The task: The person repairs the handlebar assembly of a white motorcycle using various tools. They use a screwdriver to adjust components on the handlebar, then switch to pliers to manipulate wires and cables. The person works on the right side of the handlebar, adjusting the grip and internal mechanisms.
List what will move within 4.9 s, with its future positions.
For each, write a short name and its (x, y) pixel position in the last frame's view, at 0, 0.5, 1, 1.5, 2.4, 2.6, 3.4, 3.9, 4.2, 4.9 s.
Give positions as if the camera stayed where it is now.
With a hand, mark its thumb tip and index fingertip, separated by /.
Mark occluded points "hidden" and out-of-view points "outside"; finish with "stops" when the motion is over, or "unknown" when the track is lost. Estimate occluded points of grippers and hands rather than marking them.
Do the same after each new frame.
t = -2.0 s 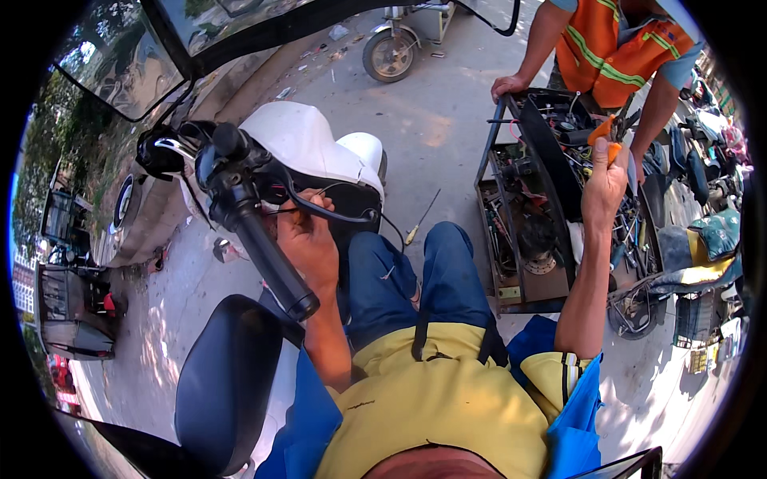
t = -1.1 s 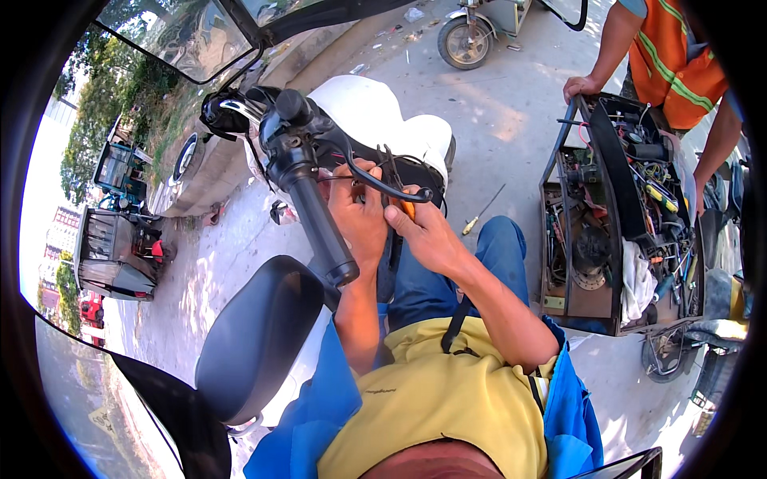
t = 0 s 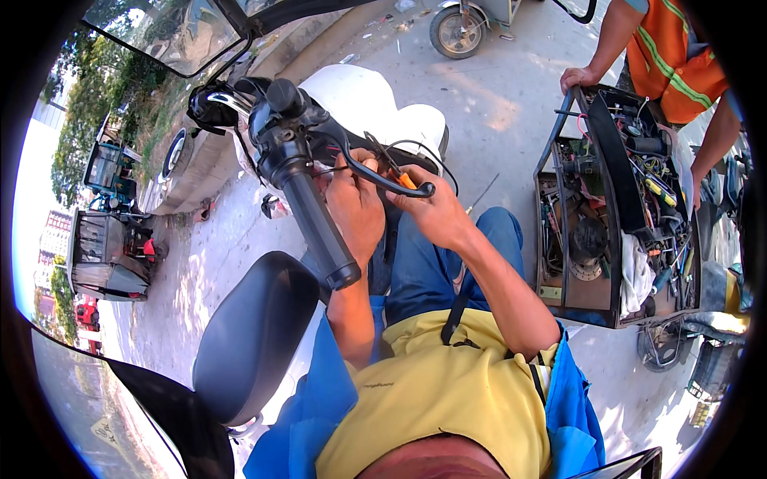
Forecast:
orange-handled wire stripper pliers: (394, 169) (422, 132) (400, 154) (421, 194) (386, 206) (386, 205) (392, 202) (398, 202) (401, 205) (405, 206)
thin black electrical cable: (355, 165) (359, 170) (355, 187) (355, 179) (348, 181) (348, 180) (352, 178) (360, 186) (356, 182) (354, 180)
left hand: (368, 161)/(371, 164) (375, 171)/(373, 166) (361, 204)/(363, 183) (365, 188)/(366, 176) (356, 189)/(358, 182) (357, 187)/(359, 180) (359, 187)/(358, 176) (342, 188)/(354, 179) (336, 179)/(351, 174) (357, 179)/(355, 172)
right hand: (391, 195)/(399, 179) (391, 162)/(392, 152) (380, 194)/(381, 183) (412, 216)/(424, 190) (384, 225)/(395, 198) (386, 223)/(396, 198) (395, 220)/(403, 195) (404, 219)/(407, 203) (401, 219)/(404, 205) (402, 228)/(415, 194)

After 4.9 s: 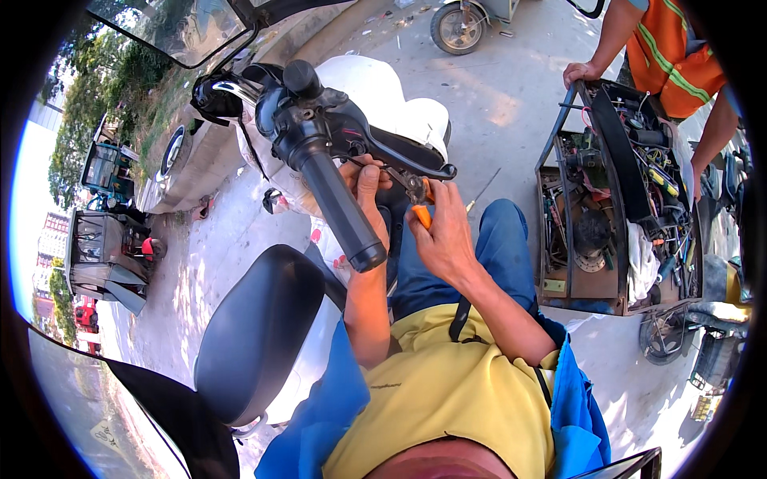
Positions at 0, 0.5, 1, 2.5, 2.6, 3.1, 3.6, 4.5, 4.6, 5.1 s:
orange-handled wire stripper pliers: (416, 194) (408, 191) (407, 191) (405, 192) (403, 193) (403, 191) (405, 190) (454, 167) (454, 164) (408, 196)
right hand: (414, 216)/(426, 182) (405, 213)/(417, 174) (404, 213)/(417, 180) (401, 213)/(408, 171) (399, 213)/(406, 171) (398, 213)/(407, 177) (405, 207)/(408, 186) (428, 179)/(431, 174) (425, 179)/(428, 166) (402, 214)/(411, 183)

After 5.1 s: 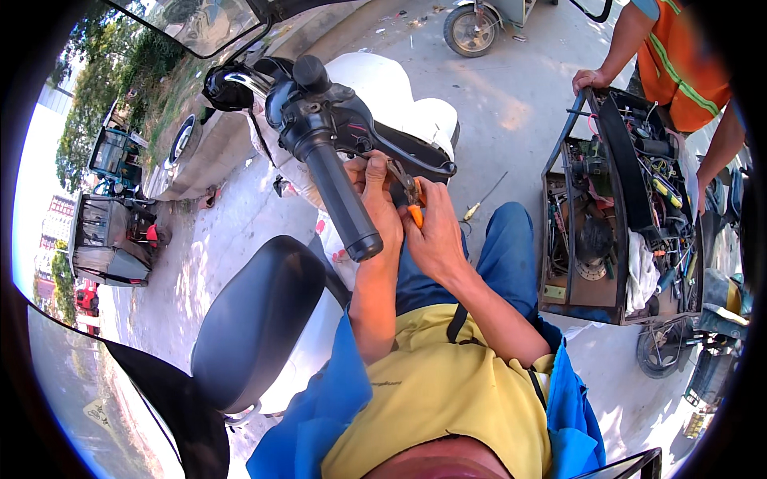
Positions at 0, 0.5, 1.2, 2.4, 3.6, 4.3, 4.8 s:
orange-handled wire stripper pliers: (412, 194) (406, 185) (404, 187) (416, 105) (415, 131) (416, 115) (418, 120)
thin black electrical cable: (372, 157) (369, 159) (372, 158) (365, 142) (368, 152) stops
left hand: (374, 158)/(374, 161) (370, 160)/(372, 163) (374, 160)/(374, 164) (362, 144)/(354, 144) (368, 155)/(364, 156) (358, 145)/(355, 142) (376, 155)/(369, 153)
right hand: (406, 211)/(415, 181) (406, 203)/(416, 173) (405, 199)/(413, 186) (379, 129)/(385, 120) (386, 162)/(386, 156) (385, 140)/(387, 129) (384, 147)/(389, 137)

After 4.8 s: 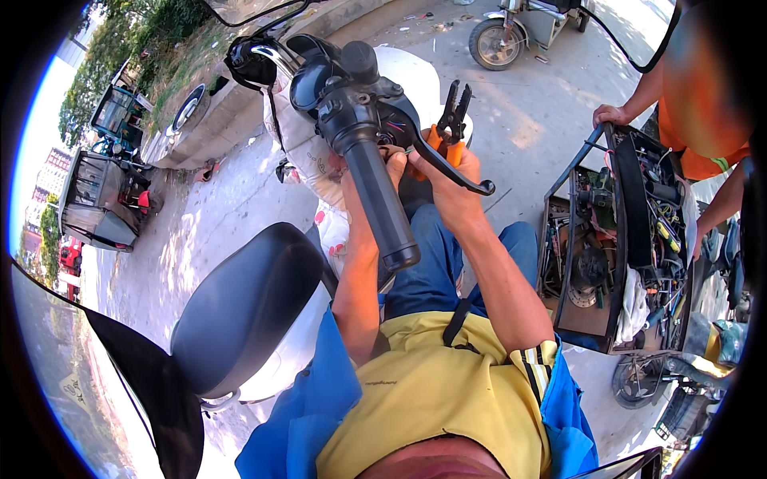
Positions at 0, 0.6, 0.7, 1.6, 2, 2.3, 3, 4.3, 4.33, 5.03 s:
orange-handled wire stripper pliers: (451, 128) (453, 154) (457, 146) (437, 186) (435, 186) (438, 187) (452, 183) (472, 145) stops
thin black electrical cable: (394, 148) (398, 159) (401, 159) (395, 156) (394, 156) (398, 155) (402, 161) stops
left hand: (400, 156)/(392, 153) (408, 162)/(402, 159) (410, 165)/(404, 160) (397, 160)/(401, 157) (399, 160)/(401, 158) (401, 159)/(402, 158) (405, 161)/(405, 161) (418, 164)/(413, 153) (418, 165)/(413, 155) (416, 167)/(412, 160)
right hand: (412, 150)/(418, 141) (424, 175)/(429, 162) (422, 170)/(430, 155) (442, 207)/(450, 175) (442, 208)/(449, 178) (445, 206)/(453, 181) (461, 186)/(468, 183) (435, 161)/(437, 152) stops

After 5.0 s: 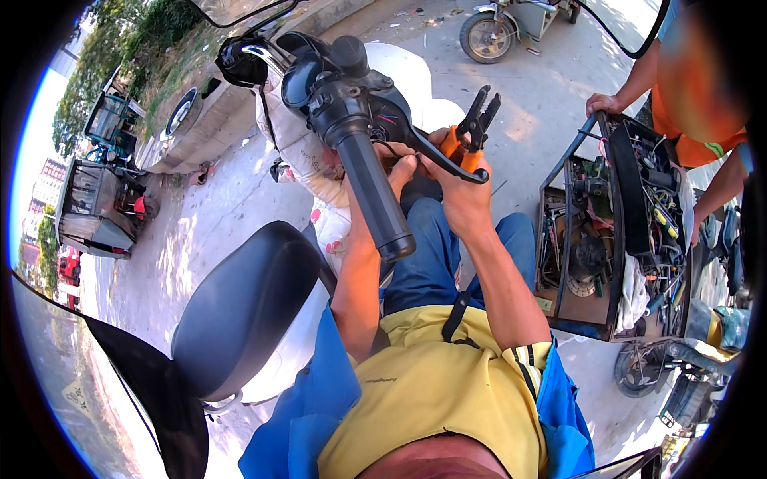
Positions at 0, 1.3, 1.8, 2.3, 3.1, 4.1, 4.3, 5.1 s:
orange-handled wire stripper pliers: (470, 134) (442, 179) (440, 179) (443, 176) (462, 139) (456, 139) (451, 142) (454, 171)
left hand: (410, 159)/(407, 153) (402, 155)/(400, 151) (403, 155)/(400, 149) (409, 154)/(403, 153) (399, 152)/(392, 142) (410, 165)/(407, 157) (410, 168)/(408, 161) (401, 153)/(400, 150)
right hand: (427, 152)/(433, 138) (452, 197)/(454, 165) (451, 196)/(453, 170) (450, 184)/(460, 177) (424, 164)/(427, 154) (427, 158)/(431, 153) (426, 158)/(431, 149) (445, 185)/(456, 161)

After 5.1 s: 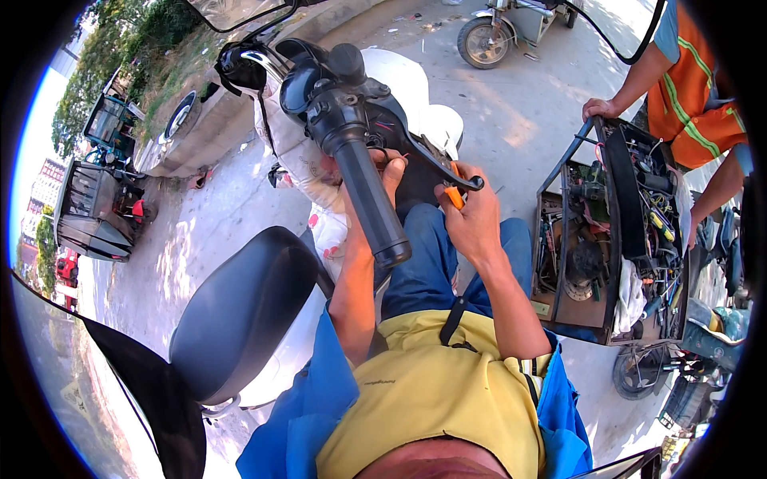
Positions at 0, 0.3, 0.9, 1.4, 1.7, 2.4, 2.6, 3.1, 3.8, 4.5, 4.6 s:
orange-handled wire stripper pliers: (449, 177) (436, 185) (432, 185) (438, 184) (532, 158) (449, 196) (433, 193) (429, 192) (428, 191) (462, 177) (463, 173)
left hand: (397, 159)/(396, 156) (399, 158)/(398, 153) (395, 161)/(394, 154) (400, 166)/(398, 160) (396, 161)/(396, 161) (398, 164)/(397, 163) (397, 167)/(395, 164) (396, 168)/(392, 170) (394, 168)/(395, 170) (402, 167)/(406, 170) (403, 168)/(406, 170)
right hand: (441, 191)/(451, 167) (441, 204)/(447, 173) (440, 204)/(445, 176) (449, 196)/(457, 180) (508, 166)/(512, 168) (444, 210)/(456, 188) (434, 210)/(445, 184) (429, 209)/(439, 183) (437, 209)/(444, 186) (454, 190)/(459, 185) (452, 190)/(455, 185)

